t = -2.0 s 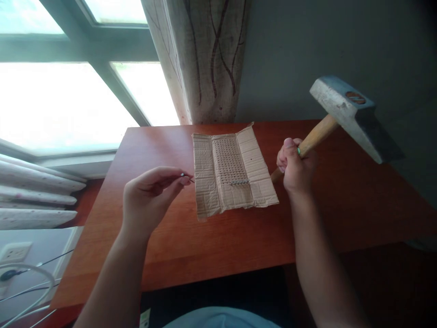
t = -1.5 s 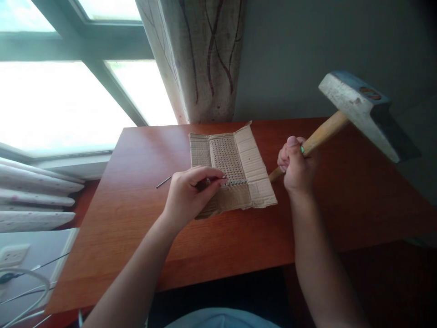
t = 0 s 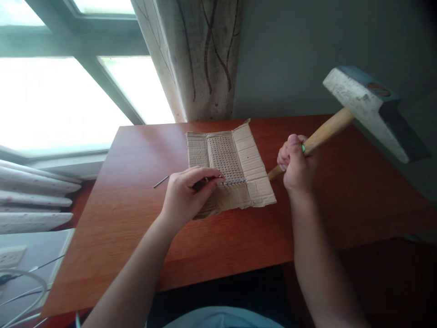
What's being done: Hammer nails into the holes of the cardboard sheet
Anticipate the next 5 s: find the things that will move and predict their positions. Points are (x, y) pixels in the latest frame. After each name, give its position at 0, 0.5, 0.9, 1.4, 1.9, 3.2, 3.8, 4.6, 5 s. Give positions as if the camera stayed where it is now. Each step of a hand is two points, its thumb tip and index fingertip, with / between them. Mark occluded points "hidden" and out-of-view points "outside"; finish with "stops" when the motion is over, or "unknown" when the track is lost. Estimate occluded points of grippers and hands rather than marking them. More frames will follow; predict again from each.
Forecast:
wooden-handled hammer: (337, 122) (337, 122) (337, 123) (336, 122) (325, 122) (266, 176) (271, 173) stops
left hand: (218, 179)/(220, 179) (219, 180)/(219, 178) (219, 180)/(219, 179) (220, 180)/(220, 179) (221, 182)/(222, 182) (221, 183)/(221, 186) (222, 183)/(222, 186) (226, 192)/(226, 180) (226, 193)/(227, 180)
right hand: (291, 135)/(295, 158) (291, 135)/(295, 158) (291, 135)/(295, 158) (293, 135)/(295, 158) (287, 136)/(289, 158) (282, 190)/(296, 202) stops

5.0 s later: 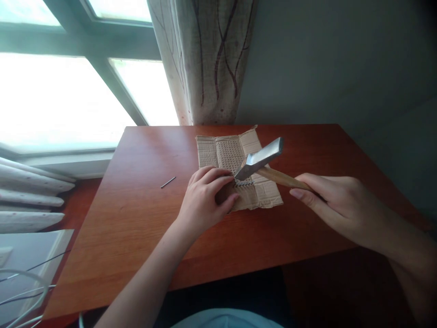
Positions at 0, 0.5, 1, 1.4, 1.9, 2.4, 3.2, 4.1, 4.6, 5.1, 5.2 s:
wooden-handled hammer: (281, 179) (274, 182) (274, 182) (274, 182) (271, 184) (269, 185) (335, 141) (333, 135) (344, 141) (346, 147) (346, 148)
metal nail: (168, 182) (168, 182) (168, 182) (168, 182) (168, 182) (168, 182) (168, 182) (167, 182) (167, 181) (177, 173) (181, 175)
left hand: (235, 194)/(236, 182) (235, 193)/(235, 182) (235, 194)/(234, 183) (235, 193)/(234, 183) (232, 185)/(233, 184) (231, 185)/(231, 184) (232, 187)/(230, 183) (182, 163)/(181, 156) (162, 186)/(160, 188) (173, 179)/(169, 180) (177, 180)/(173, 181)
right hand: (292, 192)/(302, 203) (286, 193)/(298, 204) (282, 193)/(290, 202) (284, 194)/(292, 204) (282, 193)/(284, 201) (281, 195)/(282, 201) (310, 161)/(318, 177) (304, 141)/(301, 161) (311, 142)/(307, 167) (309, 148)/(306, 171) (310, 147)/(306, 171)

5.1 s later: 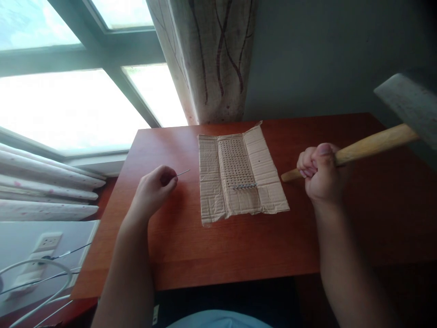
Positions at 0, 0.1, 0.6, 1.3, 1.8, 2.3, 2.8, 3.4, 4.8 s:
wooden-handled hammer: (372, 144) (373, 144) (377, 144) (385, 145) (376, 152) (378, 153) (374, 153) (294, 179) (277, 180)
metal nail: (182, 173) (185, 175) (181, 173) (231, 181) (230, 182) (232, 183) stops
left hand: (177, 180)/(174, 181) (181, 180)/(177, 181) (177, 168)/(173, 165) (227, 182)/(228, 181) (227, 183)/(228, 182) (231, 184)/(229, 186) stops
right hand: (321, 145)/(319, 172) (322, 145)/(318, 173) (324, 146)/(321, 172) (327, 145)/(326, 172) (318, 149)/(320, 175) (320, 148)/(321, 174) (320, 147)/(319, 173) (288, 191)/(301, 199) (287, 196)/(296, 203)

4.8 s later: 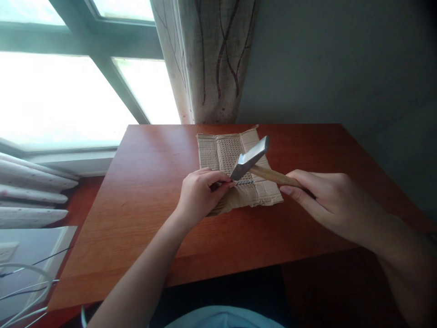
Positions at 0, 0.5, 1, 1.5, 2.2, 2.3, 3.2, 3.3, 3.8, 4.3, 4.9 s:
wooden-handled hammer: (274, 176) (276, 173) (280, 174) (277, 177) (270, 179) (271, 179) (267, 182) (265, 183) (268, 184) (274, 179) (297, 162)
right hand: (284, 188)/(290, 196) (284, 188)/(291, 195) (293, 189)/(297, 196) (286, 189)/(291, 196) (281, 190)/(283, 196) (281, 190)/(283, 195) (279, 193)/(283, 199) (278, 193)/(282, 199) (279, 194)/(278, 199) (284, 191)/(287, 200) (298, 179)/(298, 180)

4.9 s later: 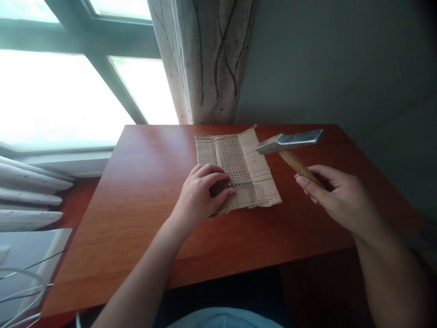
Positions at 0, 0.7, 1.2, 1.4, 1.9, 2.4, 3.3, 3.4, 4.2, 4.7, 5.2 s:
wooden-handled hammer: (295, 163) (289, 170) (283, 167) (283, 167) (280, 167) (270, 166) stops
perforated cardboard sheet: (235, 170) (235, 170) (235, 170) (235, 170) (235, 170) (235, 170) (236, 172) (237, 171) (242, 177) (239, 181) (238, 181)
left hand: (233, 189)/(230, 181) (232, 189)/(229, 181) (232, 189)/(230, 181) (231, 189)/(229, 181) (232, 189)/(230, 181) (232, 188)/(229, 180) (199, 167)/(190, 152) (203, 168)/(193, 153) (209, 171)/(208, 162) (208, 173)/(209, 163) (209, 170)/(197, 153)
right hand: (296, 179)/(296, 180) (281, 170)/(284, 158) (276, 168)/(279, 159) (276, 167)/(278, 159) (277, 169)/(279, 159) (267, 169)/(266, 160) (259, 165)/(254, 158) (260, 164)/(253, 158) (274, 170)/(264, 163) (264, 173)/(258, 168) (265, 172)/(255, 170)

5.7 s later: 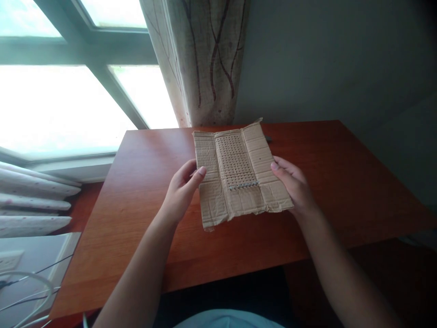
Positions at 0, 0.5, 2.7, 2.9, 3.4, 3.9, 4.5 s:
perforated cardboard sheet: (240, 173) (235, 166) (306, 143) stops
left hand: (209, 170)/(211, 165) (208, 169)/(212, 164) (275, 154)/(272, 150) (250, 169)/(250, 175) (194, 222)/(191, 234) unknown
right hand: (271, 163)/(260, 161) (263, 160)/(256, 159) (359, 146)/(353, 154) (366, 161)/(364, 167) (257, 209)/(254, 218) (247, 209)/(246, 218) (247, 209)/(246, 217)

